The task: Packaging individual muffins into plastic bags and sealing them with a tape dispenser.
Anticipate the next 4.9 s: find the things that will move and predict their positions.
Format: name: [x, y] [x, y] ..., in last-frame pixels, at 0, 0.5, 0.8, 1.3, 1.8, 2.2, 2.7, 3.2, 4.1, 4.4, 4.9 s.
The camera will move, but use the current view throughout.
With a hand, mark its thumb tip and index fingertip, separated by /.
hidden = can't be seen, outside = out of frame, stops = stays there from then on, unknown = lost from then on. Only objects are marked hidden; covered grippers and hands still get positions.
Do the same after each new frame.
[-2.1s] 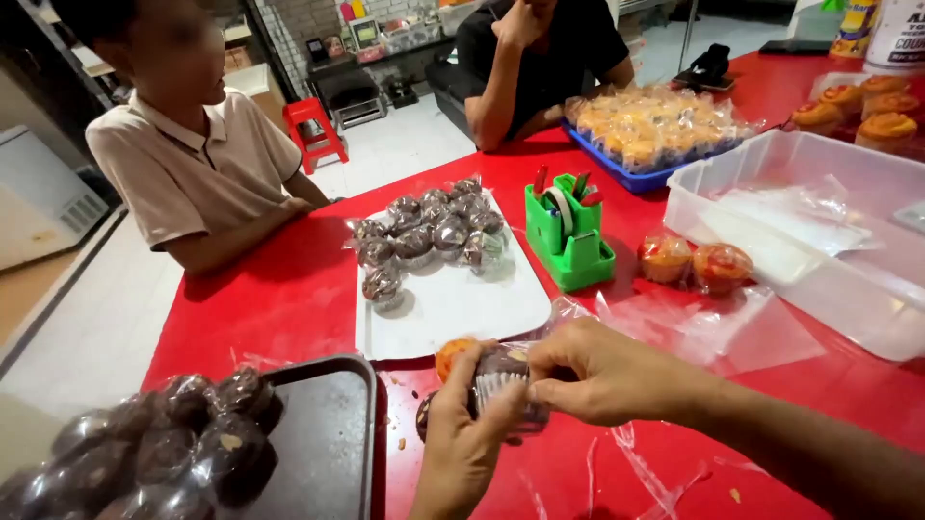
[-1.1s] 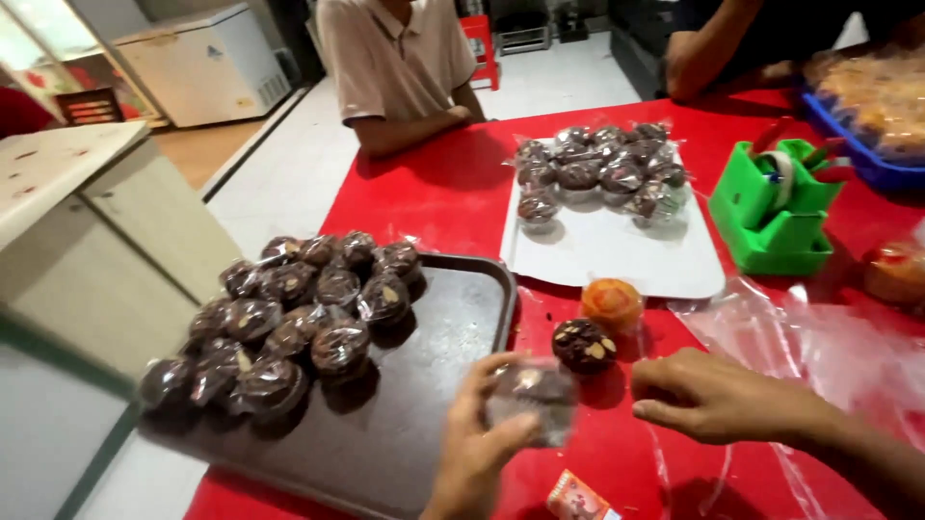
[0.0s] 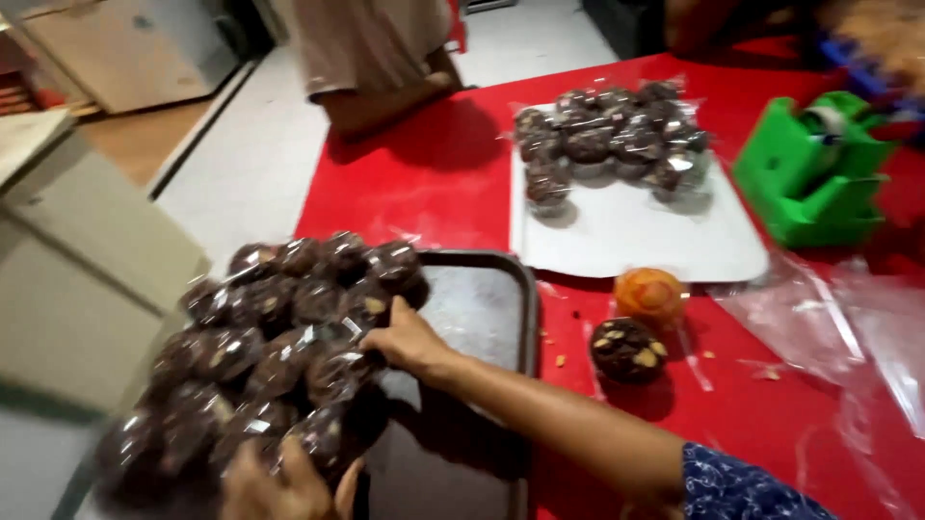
chocolate muffin in clear plastic bag: [327, 439] [343, 376] [362, 358] [362, 358] [362, 358] hidden hidden hidden hidden hidden hidden
chocolate muffin in clear plastic bag: [676, 176] [673, 177] [671, 178] [696, 195] [781, 247] [917, 272] [895, 288] [879, 333] [864, 322] [818, 328] [790, 337]
left hand: [360, 461]/[286, 440] [384, 437]/[368, 406] [455, 414]/[454, 395] [590, 281]/[588, 282] [706, 287]/[726, 259] [805, 375]/[772, 223] [767, 337]/[706, 249] [758, 388]/[744, 257] [849, 382]/[796, 271] [775, 348]/[721, 275] [730, 303]/[721, 287]
right hand: [362, 343]/[377, 314] [624, 173]/[654, 153] [641, 189]/[675, 169] [686, 212]/[667, 172] [848, 301]/[875, 158] [919, 314]/[835, 206] [783, 369]/outside [798, 414]/[862, 263] [836, 310]/[834, 306] [803, 322]/[814, 287] [802, 308]/[750, 261]

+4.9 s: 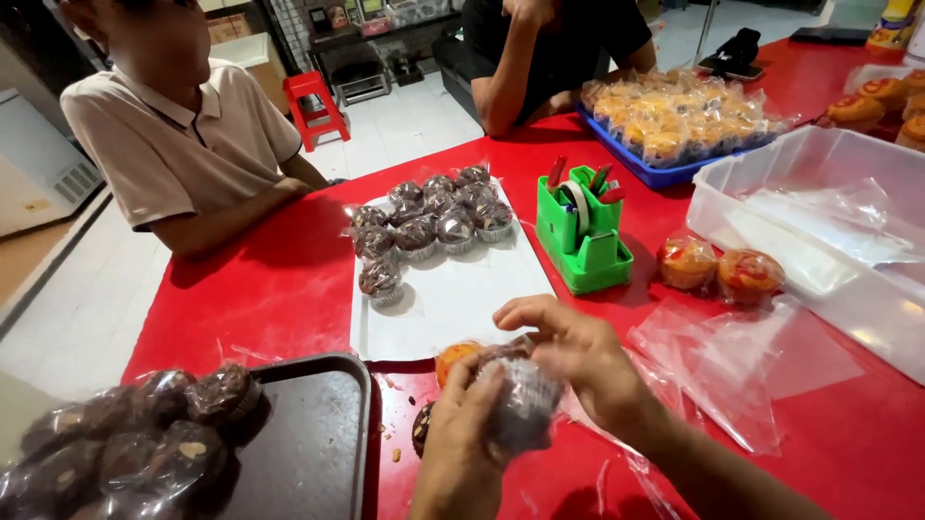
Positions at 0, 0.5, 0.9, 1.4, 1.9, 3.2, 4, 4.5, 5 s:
chocolate muffin in clear plastic bag: [517, 400] [503, 378] [492, 375] [513, 388] [564, 309] hidden [570, 322] [564, 371] [557, 390]
left hand: [499, 370]/[504, 352] [527, 390]/[493, 325] [509, 377]/[482, 327] [507, 385]/[492, 330] [583, 326]/[557, 259] [605, 301]/[595, 236] [580, 318]/[583, 285] [573, 356]/[569, 328] [555, 366]/[556, 334]
right hand: [541, 366]/[503, 331] [522, 371]/[529, 373] [515, 363]/[515, 360] [614, 241]/[606, 248] [595, 236]/[588, 230] [599, 247]/[597, 250] [638, 309]/[648, 323] [611, 370]/[626, 394] [605, 381]/[628, 408]

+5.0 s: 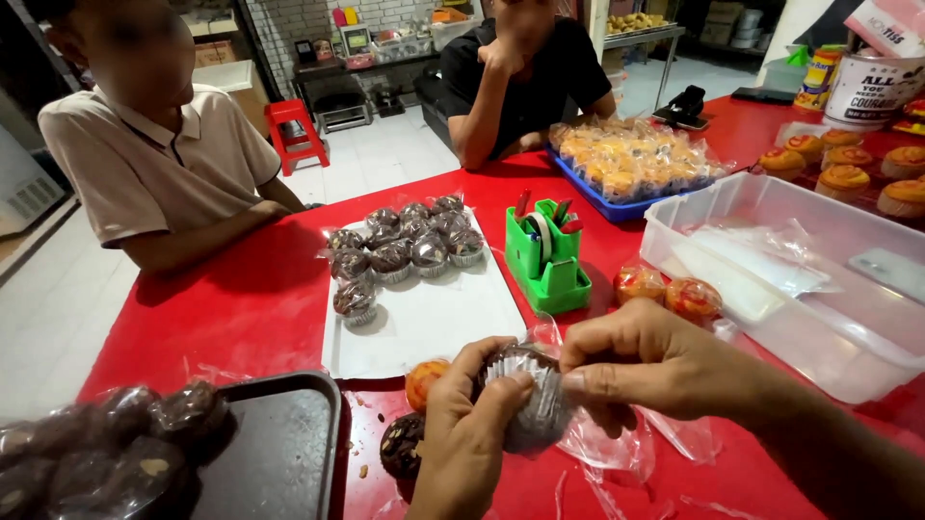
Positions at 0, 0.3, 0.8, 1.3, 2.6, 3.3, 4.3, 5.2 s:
chocolate muffin in clear plastic bag: [525, 396] [521, 393] [514, 395] [517, 401] [520, 395] [527, 403] [505, 388] [513, 404]
left hand: [523, 375]/[525, 347] [524, 377]/[523, 349] [554, 392]/[535, 365] [524, 403]/[523, 348] [514, 399]/[498, 340] [507, 390]/[518, 345] [525, 417]/[500, 345] [523, 386]/[509, 362]
right hand: [566, 384]/[586, 409] [562, 385]/[585, 410] [563, 402]/[584, 409] [545, 405]/[580, 403] [595, 376]/[570, 320] [596, 352]/[602, 341] [633, 356]/[611, 368] [557, 361]/[561, 373]

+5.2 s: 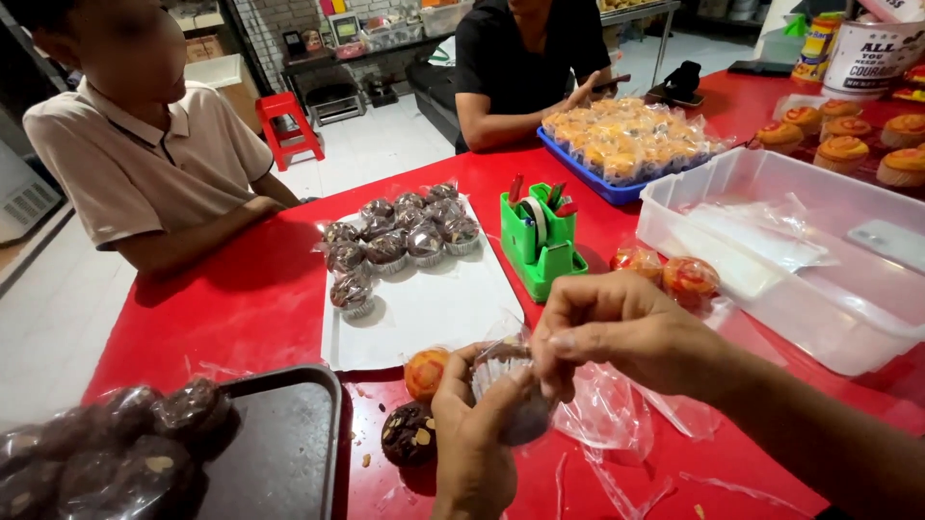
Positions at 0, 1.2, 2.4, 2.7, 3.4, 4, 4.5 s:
chocolate muffin in clear plastic bag: [510, 390] [525, 387] [537, 388] [541, 382] [534, 388] [523, 392] [528, 419]
left hand: [520, 372]/[506, 349] [525, 362]/[513, 341] [534, 371]/[517, 327] [535, 360]/[523, 325] [538, 376]/[514, 323] [574, 401]/[524, 328] [543, 453]/[522, 355]
right hand: [551, 346]/[555, 358] [599, 343]/[605, 365] [642, 384]/[671, 386] [743, 371]/[737, 362] [585, 387]/[643, 383] [563, 400]/[615, 393] [586, 433]/[640, 394]

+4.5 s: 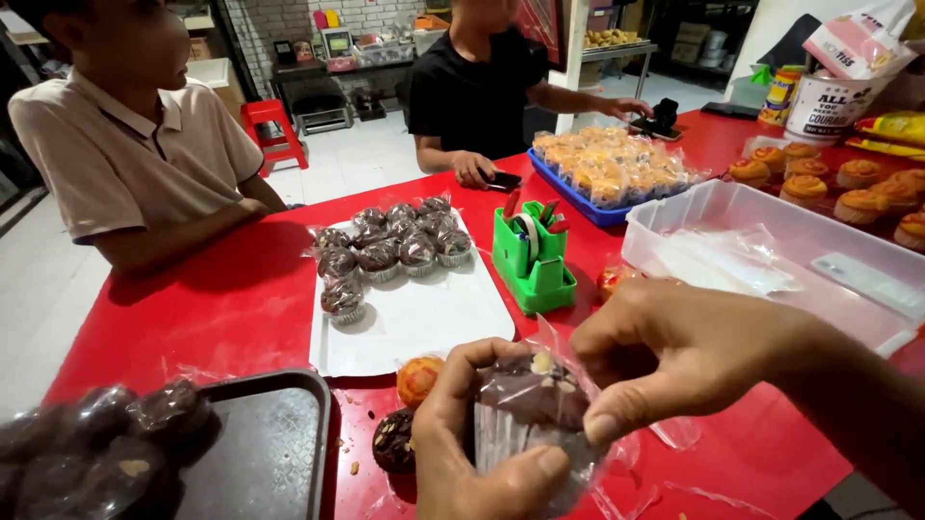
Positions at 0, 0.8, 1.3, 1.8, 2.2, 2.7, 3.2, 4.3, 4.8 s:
chocolate muffin in clear plastic bag: [535, 422] [532, 358] [526, 353] [550, 395] [568, 406] [548, 404] [523, 375] [524, 382] [503, 335]
left hand: [556, 451]/[529, 360] [467, 362]/[518, 327] [564, 396]/[485, 323] [480, 370]/[502, 350] [551, 413]/[547, 362] [542, 423]/[547, 376] [552, 412]/[524, 347] [548, 405]/[520, 357] [515, 354]/[497, 337]
right hand: [592, 436]/[639, 402] [541, 418]/[577, 309] [592, 402]/[536, 308] [601, 431]/[529, 360] [602, 447]/[527, 374] [587, 453]/[563, 356] [552, 397]/[539, 374] [533, 264]/[556, 267] [537, 273]/[543, 269]

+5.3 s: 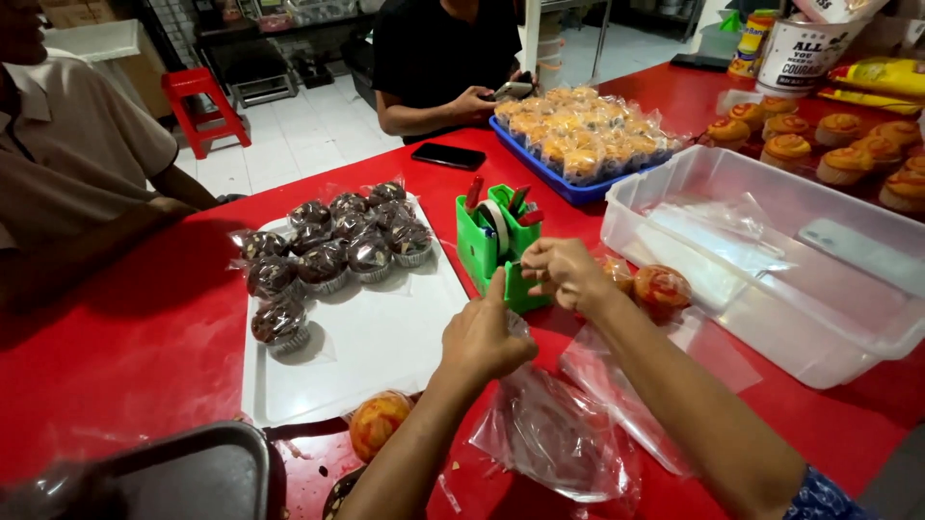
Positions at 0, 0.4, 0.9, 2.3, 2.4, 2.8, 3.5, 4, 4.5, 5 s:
chocolate muffin in clear plastic bag: [517, 332] hidden hidden [515, 449] [517, 448] [522, 442] [515, 441] [502, 444] [505, 454] [475, 446]
left hand: [529, 348]/[500, 272] [537, 328]/[521, 262] [527, 323]/[522, 264] [529, 417]/[501, 396] [529, 416]/[503, 397] [552, 442]/[518, 397] [547, 462]/[527, 394] [510, 452]/[491, 391] [461, 459]/[475, 395] [435, 489]/[408, 401]
right hand: [521, 255]/[523, 258] [524, 276]/[525, 276] [525, 291]/[530, 295] [550, 469]/[599, 477] [551, 463]/[597, 475] [563, 453]/[593, 461] [560, 460]/[593, 475] [530, 458]/[586, 454] [568, 465]/[585, 473] [550, 429]/[480, 410]

